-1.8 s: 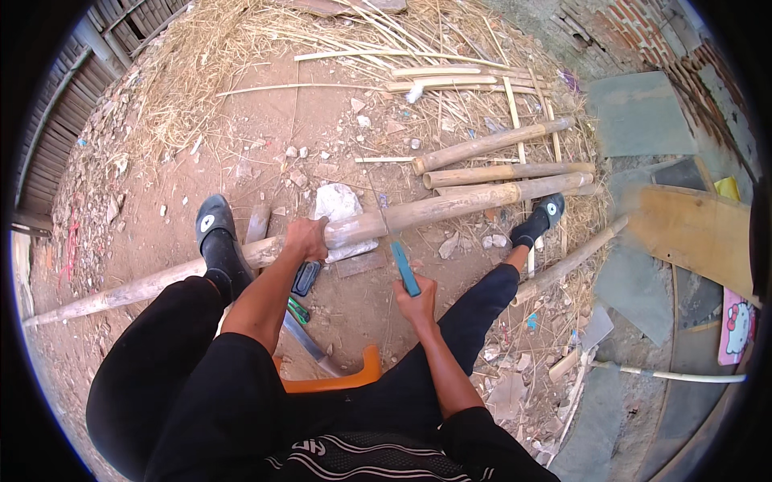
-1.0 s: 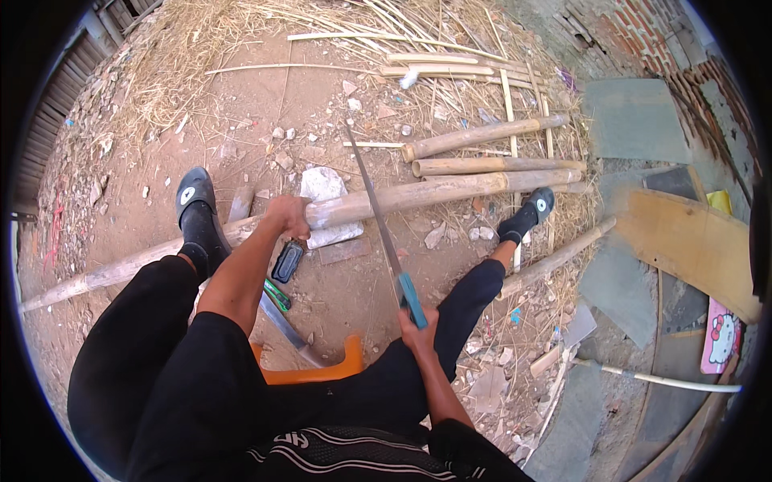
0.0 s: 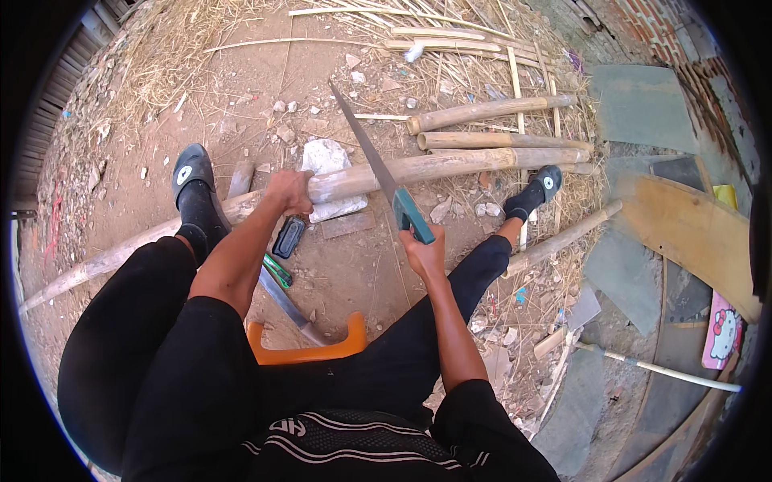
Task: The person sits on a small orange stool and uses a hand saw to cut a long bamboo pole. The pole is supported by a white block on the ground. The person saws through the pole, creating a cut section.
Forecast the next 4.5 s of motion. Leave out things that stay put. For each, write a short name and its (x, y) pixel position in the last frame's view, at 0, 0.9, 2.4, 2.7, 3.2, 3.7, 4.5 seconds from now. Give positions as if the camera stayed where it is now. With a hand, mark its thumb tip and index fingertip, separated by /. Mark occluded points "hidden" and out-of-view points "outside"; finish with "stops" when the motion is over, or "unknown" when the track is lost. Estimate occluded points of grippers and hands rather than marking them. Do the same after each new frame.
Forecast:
hand saw with teal handle: (387, 183) (427, 288) (407, 236) (420, 238) (419, 206) (474, 238) (477, 278)
long bamboo pole: (241, 206) (257, 223) (245, 204) (254, 195) (259, 184) (257, 207) (272, 218)
left hand: (299, 210)/(304, 187) (319, 227)/(322, 203) (303, 213)/(305, 187) (312, 199)/(316, 178) (322, 195)/(326, 170) (327, 216)/(324, 185) (333, 216)/(336, 194)
right hand: (402, 241)/(410, 253) (435, 336)/(439, 345) (419, 302)/(426, 313) (430, 304)/(434, 310) (428, 270)/(437, 280) (481, 294)/(489, 304) (494, 360)/(485, 361)

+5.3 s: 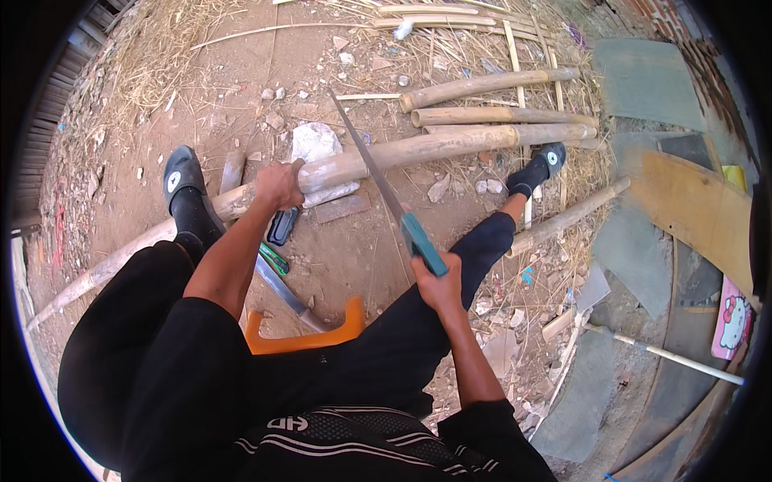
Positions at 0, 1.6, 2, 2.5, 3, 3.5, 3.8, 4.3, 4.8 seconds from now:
hand saw with teal handle: (392, 201) (392, 246) (388, 265) (377, 226) (375, 169) (405, 240) (382, 178) (401, 185) (418, 237)
long bamboo pole: (233, 202) (235, 223) (234, 219) (245, 217) (243, 202) (260, 208) (244, 184) (250, 194) (253, 211)
left hand: (293, 195)/(300, 171) (297, 226)/(300, 197) (290, 212)/(296, 186) (301, 207)/(306, 184) (303, 205)/(306, 176) (317, 210)/(321, 186) (303, 195)/(308, 169) (311, 198)/(315, 172) (312, 206)/(317, 182)
right hand: (416, 260)/(423, 272) (412, 318)/(416, 327) (399, 314)/(404, 324) (398, 290)/(403, 302) (389, 240)/(395, 250) (416, 285)/(422, 294) (393, 247)/(401, 258) (417, 232)/(424, 247) (440, 300)/(439, 309)

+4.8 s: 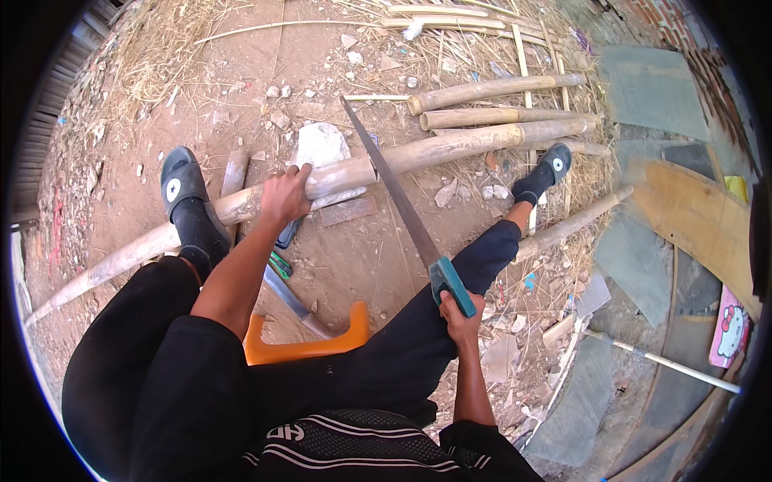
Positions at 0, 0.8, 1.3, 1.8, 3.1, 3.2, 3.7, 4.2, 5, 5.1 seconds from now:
hand saw with teal handle: (415, 227) (398, 227) (411, 236) (443, 259) (413, 243) (392, 186) (457, 237) (594, 261) (654, 349) (654, 352)
long bamboo pole: (239, 206) (246, 216) (242, 213) (235, 210) (244, 209) (237, 201) (246, 185) stops
short bamboo section: hidden hidden hidden hidden hidden hidden (536, 118) (624, 142) (714, 299) (709, 303)
left hand: (302, 197)/(305, 172) (309, 209)/(310, 185) (314, 203)/(313, 174) (308, 210)/(306, 175) (312, 208)/(309, 177) (308, 198)/(303, 168) (365, 140)/(341, 118) (484, 142)/(480, 103) (623, 312)/(619, 288) (629, 322)/(622, 301)
right hand: (441, 292)/(440, 302) (410, 293)/(415, 302) (430, 302)/(432, 310) (460, 334)/(460, 341) (424, 307)/(425, 313) (413, 268)/(414, 273) (480, 315)/(483, 329) (586, 337)/(585, 353) (627, 401)/(615, 411) (626, 406)/(614, 415)

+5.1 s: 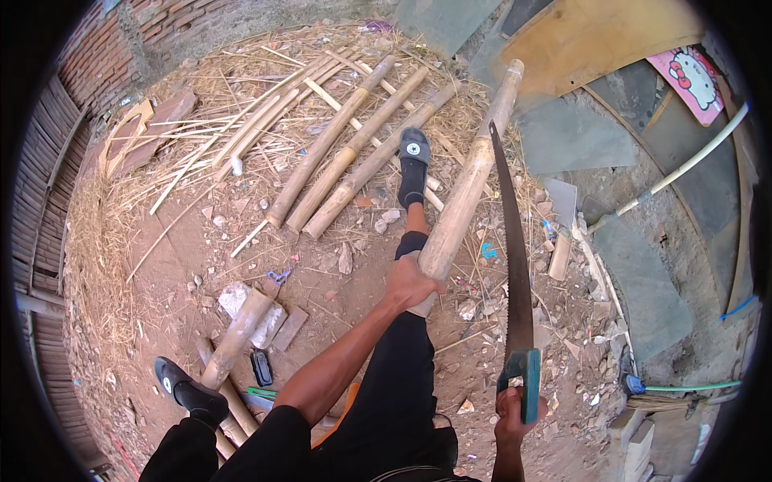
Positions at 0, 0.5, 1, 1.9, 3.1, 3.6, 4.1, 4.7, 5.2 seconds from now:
hand saw with teal handle: (519, 289) (520, 292) (390, 363) (250, 380) (222, 377) (228, 375) (227, 378) (236, 362) (238, 344)
long bamboo pole: (223, 360) (223, 360) (190, 390) (165, 414) (179, 385) (183, 384) (177, 377) (185, 368) (181, 359)
short bamboo section: (470, 181) (499, 191) (474, 228) stops
left hand: (445, 291)/(429, 273) (488, 267)/(471, 233) (242, 353)/(219, 322) (186, 390)/(178, 372) (184, 399)/(172, 384) (186, 394)/(172, 383) (182, 368)/(176, 364) (182, 390)/(175, 376) (189, 342)/(176, 318)
right hand: (510, 389)/(502, 406) (513, 368)/(509, 382) (399, 437)/(401, 452) (281, 445)/(291, 456) (242, 429)/(249, 439) (246, 423)/(253, 435) (245, 426)/(252, 439) (256, 413)/(261, 423) (258, 403)/(266, 419)

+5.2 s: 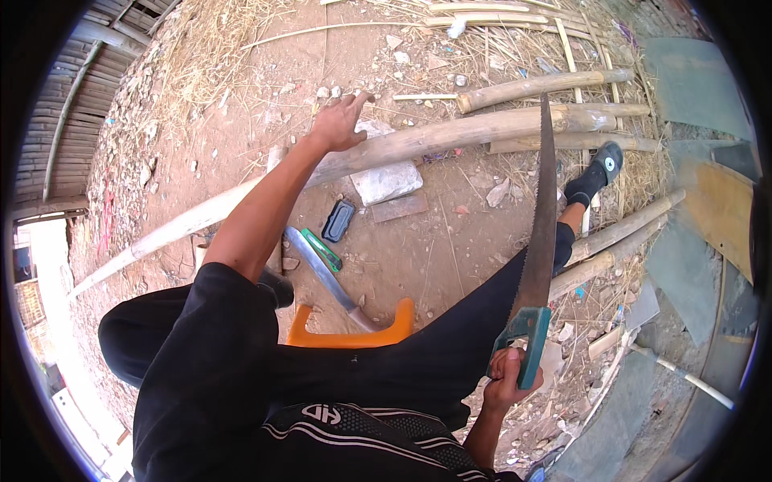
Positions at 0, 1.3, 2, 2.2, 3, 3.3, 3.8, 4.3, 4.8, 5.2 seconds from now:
hand saw with teal handle: (540, 253) (432, 252) (589, 309) (617, 330) outside (446, 472) (526, 347) (471, 317) (452, 228) (468, 226)
long bamboo pole: (326, 165) (274, 151) (382, 159) (401, 170) (215, 277) (268, 261) (361, 199) (350, 202) (352, 184) (369, 186)
left hand: (364, 154)/(369, 110) (237, 181)/(233, 157) (436, 168)/(431, 136) (443, 192)/(434, 150) (281, 304)/(270, 259) (298, 283)/(285, 232) (386, 222)/(380, 175) (375, 222)/(365, 181) (357, 208)/(346, 181) (364, 209)/(355, 184)
right hand: (514, 349)/(504, 374) (414, 351)/(409, 367) (550, 397)/(538, 408) (574, 412)/(564, 421) outside outside (518, 435)/(521, 437) (468, 400)/(472, 408) (466, 305)/(469, 315) (480, 300)/(480, 311)

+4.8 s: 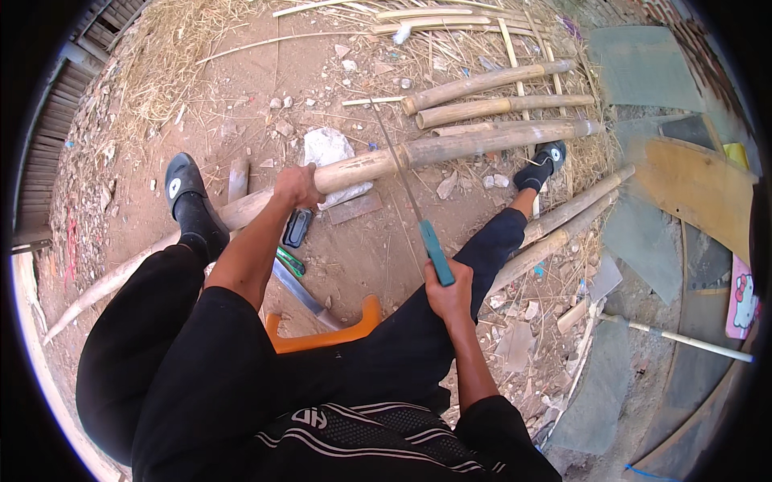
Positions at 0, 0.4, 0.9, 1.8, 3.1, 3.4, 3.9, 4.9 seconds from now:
hand saw with teal handle: (415, 207) (428, 207) (414, 218) (406, 152) (453, 227) (428, 210) (417, 198) (430, 254)
long bamboo pole: (316, 182) (331, 183) (312, 180) (323, 180) (332, 169) (316, 184) (313, 179) (312, 198)
left hand: (322, 203)/(309, 180) (329, 204)/(318, 182) (314, 190)/(309, 172) (326, 194)/(320, 175) (331, 190)/(325, 164) (316, 200)/(311, 176) (311, 197)/(308, 176) (308, 219)/(303, 193)
right hand: (438, 275)/(442, 284) (449, 273)/(451, 283) (422, 269)/(424, 279) (420, 220)/(423, 231) (461, 272)/(465, 285) (448, 277)/(453, 289) (430, 262)/(433, 271) (449, 316)/(455, 326)

